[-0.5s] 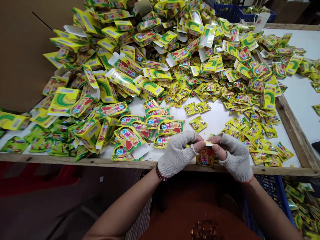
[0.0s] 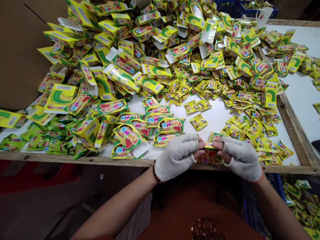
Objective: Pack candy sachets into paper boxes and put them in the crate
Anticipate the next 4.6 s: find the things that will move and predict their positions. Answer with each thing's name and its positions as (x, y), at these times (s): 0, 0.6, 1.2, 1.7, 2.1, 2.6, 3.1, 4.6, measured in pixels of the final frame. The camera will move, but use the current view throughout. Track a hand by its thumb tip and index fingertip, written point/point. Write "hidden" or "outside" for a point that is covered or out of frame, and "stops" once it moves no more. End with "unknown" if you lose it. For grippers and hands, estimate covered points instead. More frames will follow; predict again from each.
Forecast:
yellow-green candy box: (208, 153) (226, 147) hidden hidden hidden hidden (218, 146) (218, 146)
yellow-green candy box: (170, 125) (174, 126) (201, 143) (200, 151) (200, 153) (202, 154) (226, 144) (227, 142)
yellow-green candy box: (165, 139) (165, 139) (165, 139) (165, 139) (165, 139) (165, 139) (170, 141) (185, 152)
left hand: (204, 152)/(209, 149) (173, 128)/(174, 121) (198, 145)/(194, 133) (199, 141)/(197, 130) (198, 141)/(197, 142) (197, 149)/(201, 148) (170, 142)/(172, 137) (185, 144)/(184, 138)
right hand: (217, 152)/(209, 147) (231, 132)/(230, 126) (206, 143)/(207, 132) (208, 141)/(204, 133) (206, 145)/(202, 144) (207, 152)/(198, 150) (233, 131)/(231, 129) (194, 145)/(191, 141)

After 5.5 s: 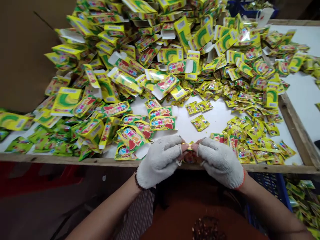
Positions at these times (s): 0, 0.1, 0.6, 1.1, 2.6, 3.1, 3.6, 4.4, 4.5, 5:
yellow-green candy box: hidden hidden (228, 152) (217, 146) hidden hidden hidden hidden hidden hidden
yellow-green candy box: (218, 139) (221, 141) (230, 150) (220, 145) hidden hidden hidden hidden hidden hidden
yellow-green candy box: (231, 143) (231, 144) (231, 148) (221, 143) hidden hidden hidden hidden hidden hidden
yellow-green candy box: (190, 154) (197, 150) (217, 150) (210, 160) hidden hidden hidden hidden hidden hidden
yellow-green candy box: (162, 123) (162, 123) (162, 123) (162, 123) (168, 122) (210, 145) (207, 151) (208, 153) (208, 153) (209, 155)
left hand: (185, 153)/(192, 146) (195, 152)/(191, 134) (217, 147)/(207, 135) (210, 164)/(204, 152) (168, 125)/(167, 121) (210, 147)/(198, 134) (205, 144)/(202, 142) (206, 144)/(207, 146) (205, 146)/(207, 147) (201, 158)/(208, 156)
right hand: (202, 154)/(192, 152) (205, 147)/(198, 147) (234, 148)/(235, 134) (224, 145)/(225, 139) unknown

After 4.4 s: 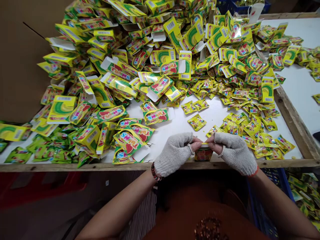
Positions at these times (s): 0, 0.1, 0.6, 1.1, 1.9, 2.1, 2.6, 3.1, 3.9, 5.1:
yellow-green candy box: (203, 152) (203, 152) (204, 154) (220, 145) (218, 135) stops
yellow-green candy box: (156, 117) (156, 117) (156, 117) (164, 112) (198, 149) (197, 149) (197, 152) (196, 153) hidden (234, 141)
yellow-green candy box: (128, 141) (128, 141) (128, 141) (128, 141) (128, 141) (128, 141) (128, 141) (128, 141) (141, 134) (194, 150)
left hand: (201, 143)/(203, 145) (201, 145)/(203, 146) (197, 157)/(205, 155) (167, 116)/(168, 111) (194, 146)/(193, 142) (193, 143)/(190, 133) (195, 142)/(195, 143) (192, 154)/(201, 150) (144, 138)/(151, 137) (190, 145)/(188, 133)
right hand: (208, 144)/(205, 147) (209, 145)/(206, 148) (213, 156)/(202, 156) (227, 140)/(225, 141) (206, 143)/(205, 148) (204, 140)/(201, 133) (199, 144)/(198, 145) (207, 153)/(195, 154) (211, 143)/(207, 139) (202, 145)/(197, 147)

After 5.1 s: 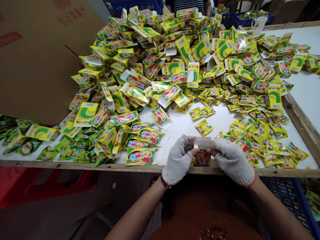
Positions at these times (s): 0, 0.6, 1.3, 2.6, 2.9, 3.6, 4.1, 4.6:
yellow-green candy box: (202, 154) (200, 156) (198, 154) (199, 156) (199, 157) (228, 136) stops
yellow-green candy box: (150, 136) (150, 136) (150, 136) (150, 136) (150, 136) (163, 129) (195, 151) (194, 155)
left hand: (198, 148)/(196, 137) (199, 152)/(202, 147) (202, 153)/(201, 149) (198, 164)/(202, 154) (195, 161)/(203, 149) (169, 138)/(168, 130) (193, 149)/(188, 139) (190, 147)/(190, 142)
right hand: (210, 149)/(205, 151) (206, 154)/(200, 152) (202, 155)/(208, 162) (214, 160)/(197, 153) (211, 159)/(199, 155) (216, 152)/(209, 142) (201, 150)/(200, 140) (200, 148)/(196, 143)

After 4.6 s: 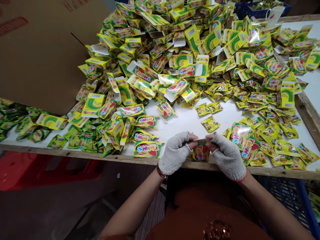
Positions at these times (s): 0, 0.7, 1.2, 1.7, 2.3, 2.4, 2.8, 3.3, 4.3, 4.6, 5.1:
yellow-green candy box: (201, 151) (201, 153) (235, 144) (249, 134) stops
yellow-green candy box: (147, 149) (147, 149) (157, 148) (168, 139) (198, 133) (201, 132) (205, 142) (201, 148) (198, 150) (199, 152) (201, 151)
left hand: (197, 143)/(197, 138) (193, 152)/(202, 149) (158, 146)/(162, 142) (167, 141)/(167, 140) (203, 140)/(196, 130) (203, 136)/(198, 128) (202, 142)/(201, 137) (197, 145)/(193, 138) (200, 143)/(201, 146) (195, 161)/(201, 153) (194, 153)/(200, 142)
right hand: (208, 144)/(203, 139) (210, 152)/(202, 152) (245, 135)/(240, 131) (219, 152)/(212, 148) (206, 144)/(203, 137) (208, 144)/(204, 135) (206, 141)/(205, 133) (207, 146)/(203, 142) (203, 147)/(196, 146) (208, 158)/(193, 150) (212, 155)/(199, 148)

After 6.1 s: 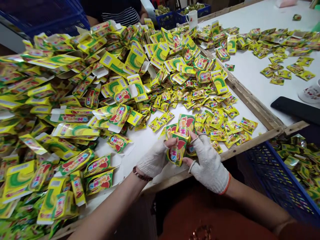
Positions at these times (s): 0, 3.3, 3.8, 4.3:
yellow-green candy box: (177, 148) (240, 200) (237, 158) hidden
left hand: (179, 136)/(185, 132) (249, 199)/(243, 171) (220, 163)/(220, 146) (168, 167)/(171, 173)
right hand: (184, 156)/(188, 132) (236, 144)/(234, 147) (245, 162)/(249, 144) (224, 159)/(211, 144)

